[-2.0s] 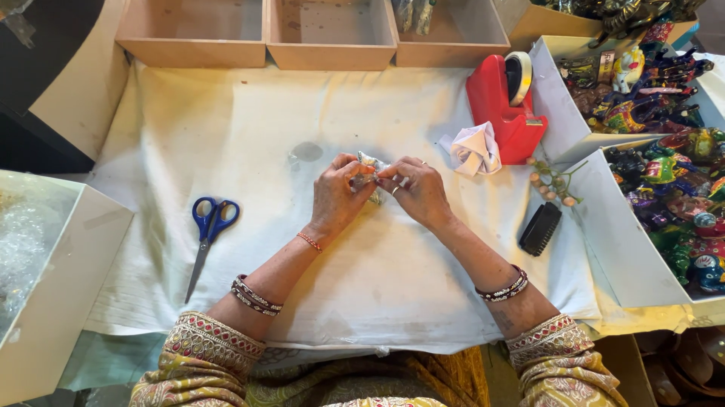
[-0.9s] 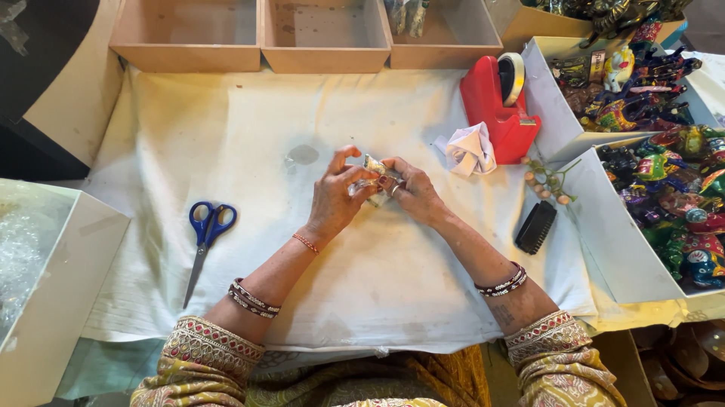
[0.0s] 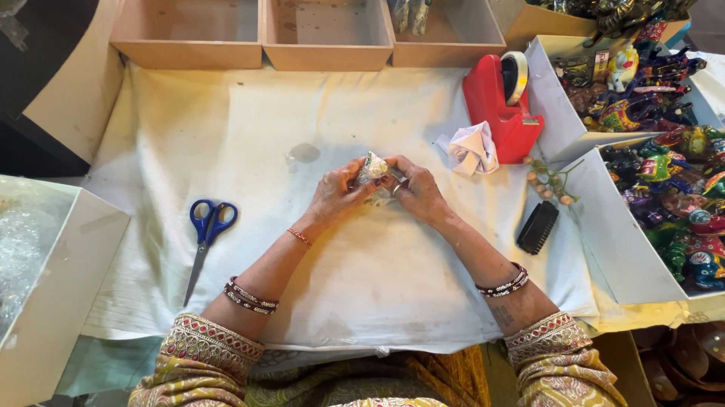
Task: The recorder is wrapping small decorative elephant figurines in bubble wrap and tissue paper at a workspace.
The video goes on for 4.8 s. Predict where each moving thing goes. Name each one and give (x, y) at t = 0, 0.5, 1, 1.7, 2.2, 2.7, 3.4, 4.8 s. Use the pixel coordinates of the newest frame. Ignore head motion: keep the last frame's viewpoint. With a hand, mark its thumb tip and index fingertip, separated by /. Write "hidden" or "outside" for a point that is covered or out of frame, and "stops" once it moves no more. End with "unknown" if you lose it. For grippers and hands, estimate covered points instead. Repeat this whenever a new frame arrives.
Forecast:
bubble-wrapped white figurine: (373, 172) (376, 170) (376, 170) (368, 169) (362, 160) (369, 163) (373, 173) (368, 171)
left hand: (376, 183)/(367, 159) (377, 182)/(372, 160) (376, 182)/(376, 162) (376, 176)/(365, 141) (359, 161)/(358, 153) (366, 167)/(366, 162) (380, 199)/(379, 170) (373, 186)/(371, 171)
right hand: (384, 181)/(381, 165) (391, 181)/(386, 162) (392, 182)/(388, 165) (383, 178)/(374, 169) (393, 185)/(380, 166) (376, 183)/(379, 178) (378, 188)/(391, 180) (387, 178)/(389, 172)

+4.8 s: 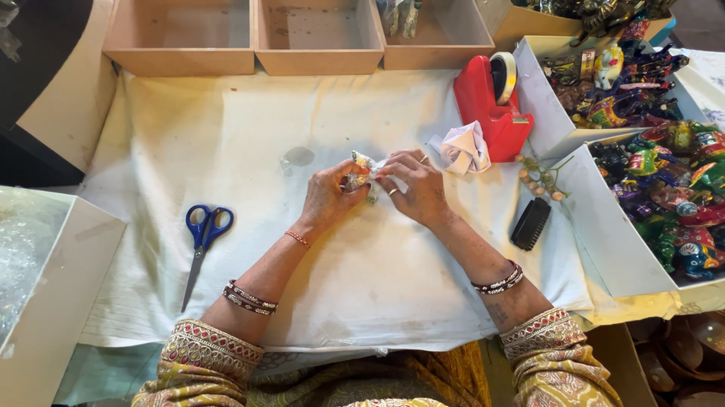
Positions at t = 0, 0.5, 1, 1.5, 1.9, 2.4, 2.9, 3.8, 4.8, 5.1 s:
strip of clear tape: hidden hidden hidden (510, 104) (519, 96) (519, 127) (521, 132) (373, 170) (368, 177) (367, 177)
right hand: (380, 179)/(382, 174) (525, 112)/(529, 108) (528, 103)/(531, 110) (511, 106)/(513, 109) (521, 100)/(524, 105) (519, 128)/(522, 137) (521, 130)/(524, 137) (377, 171)/(379, 179) (372, 176)/(377, 184) (369, 176)/(382, 189)

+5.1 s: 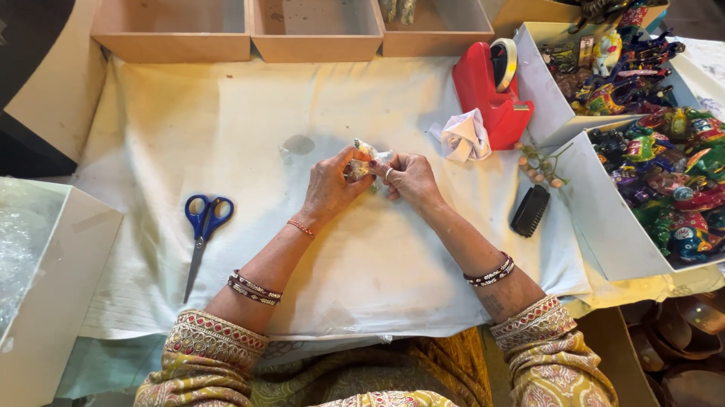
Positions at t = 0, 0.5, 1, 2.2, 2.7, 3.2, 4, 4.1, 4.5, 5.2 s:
bubble-wrapped white figurine: (365, 162) (364, 162) (364, 162) (360, 150) (360, 151) (359, 148) (365, 153) (365, 153) (367, 152) (356, 146)
left hand: (371, 176)/(365, 158) (373, 174)/(363, 161) (371, 175)/(362, 159) (363, 161)/(354, 149) (364, 161)/(355, 149) (349, 152)/(350, 141) (357, 160)/(357, 148) (358, 160)/(357, 150) (369, 172)/(365, 156) (364, 163)/(317, 120)
right hand: (373, 163)/(385, 176) (373, 169)/(387, 175) (375, 173)/(387, 173) (376, 170)/(382, 159) (366, 183)/(379, 159) (373, 172)/(385, 151) (368, 174)/(372, 164) (370, 173)/(374, 164) (374, 178)/(378, 169) (374, 166)/(376, 166)

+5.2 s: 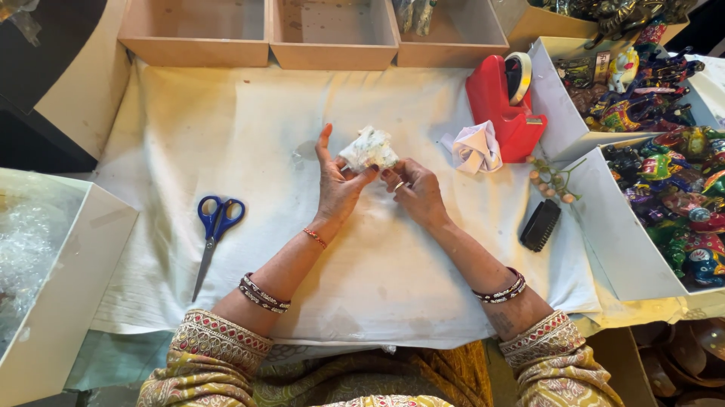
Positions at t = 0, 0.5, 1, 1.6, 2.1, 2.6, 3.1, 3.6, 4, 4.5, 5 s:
bubble-wrapped white figurine: (368, 151) (370, 164) (374, 171) (382, 175) (368, 156) (380, 155) (390, 164) (385, 168) (383, 169) (382, 155) (411, 76)
left hand: (375, 168)/(331, 125) (388, 175)/(360, 155) (381, 179)/(384, 146) (381, 181)/(383, 163) (367, 158)/(356, 144) (348, 146)/(358, 147) (377, 163)/(382, 147) (379, 165)/(378, 152) (374, 161)/(372, 150) (366, 161)/(365, 154) (378, 174)/(380, 168)
right hand: (385, 172)/(387, 172) (395, 162)/(399, 162) (396, 168)/(391, 159) (401, 168)/(398, 155) (388, 171)/(389, 153) (401, 161)/(403, 148) (408, 161)/(406, 153) (402, 167)/(401, 164) (400, 166)/(399, 163) (397, 163)/(401, 157) (435, 80)/(434, 80)

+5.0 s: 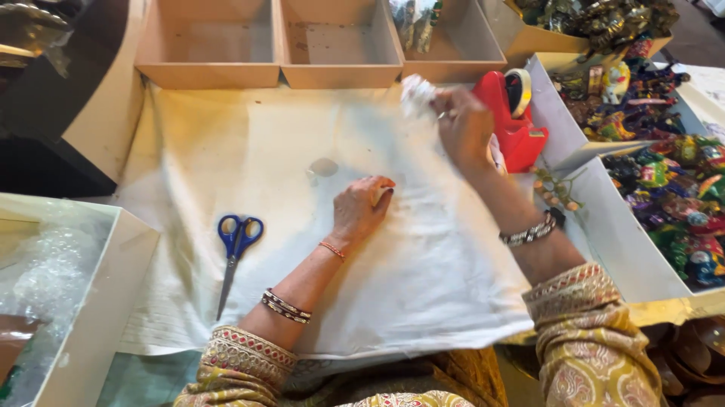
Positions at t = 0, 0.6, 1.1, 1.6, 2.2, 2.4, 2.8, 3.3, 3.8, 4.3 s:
bubble-wrapped white figurine: (418, 98) (409, 51) (418, 57) stops
crumpled white cloth: (496, 155) (496, 155) (496, 155) (496, 155) (478, 157) (426, 178) (413, 191) (446, 169) (597, 117) (618, 104)
left hand: (390, 192)/(391, 186) (392, 198)/(393, 194) (391, 197)/(392, 194) (390, 196)/(391, 191) (386, 195)/(387, 193) (388, 197)/(388, 175) (372, 199)/(387, 183) (380, 199)/(388, 186) stops
right hand: (441, 101)/(440, 101) (419, 54)/(418, 52) (424, 74)/(421, 70) (418, 173)/(422, 162) (471, 146)/(472, 132) (438, 169)/(428, 153) (393, 207)/(394, 173) (427, 169)/(425, 162) (596, 117)/(591, 97) (619, 109)/(620, 99)

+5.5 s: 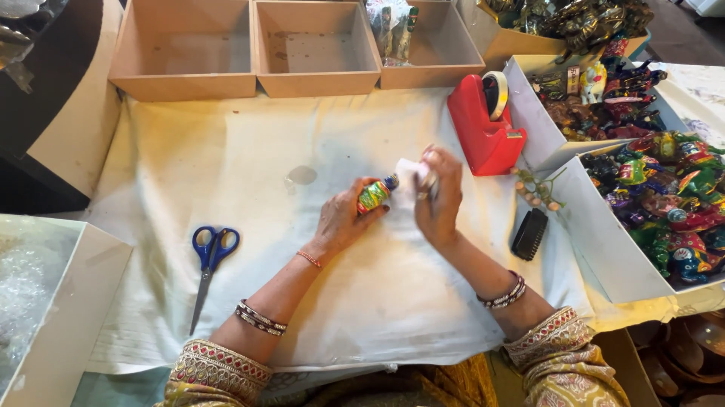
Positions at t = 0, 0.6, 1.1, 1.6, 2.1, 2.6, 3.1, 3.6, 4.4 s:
crumpled white cloth: (413, 175) (381, 189) (361, 217) (419, 168) (393, 184) (419, 178) (377, 194) (396, 185) (402, 195)
dark blue painted elephant figurine: (375, 194) (377, 208) (375, 204) (379, 197) (381, 205) (375, 194) (375, 204) (360, 181) (376, 185)
left hand: (386, 209)/(375, 180) (388, 218)/(376, 197) (379, 225)/(375, 203) (392, 214)/(379, 186) (396, 219)/(379, 194) (385, 201)/(371, 176) (384, 220)/(367, 176) (377, 200)/(349, 160) (368, 194)/(360, 173)
right hand: (414, 174)/(423, 160) (384, 185)/(391, 182) (377, 223)/(350, 204) (433, 153)/(424, 152) (396, 178)/(397, 185) (409, 173)/(411, 170) (376, 200)/(368, 171) (397, 178)/(398, 159) (402, 190)/(388, 173)

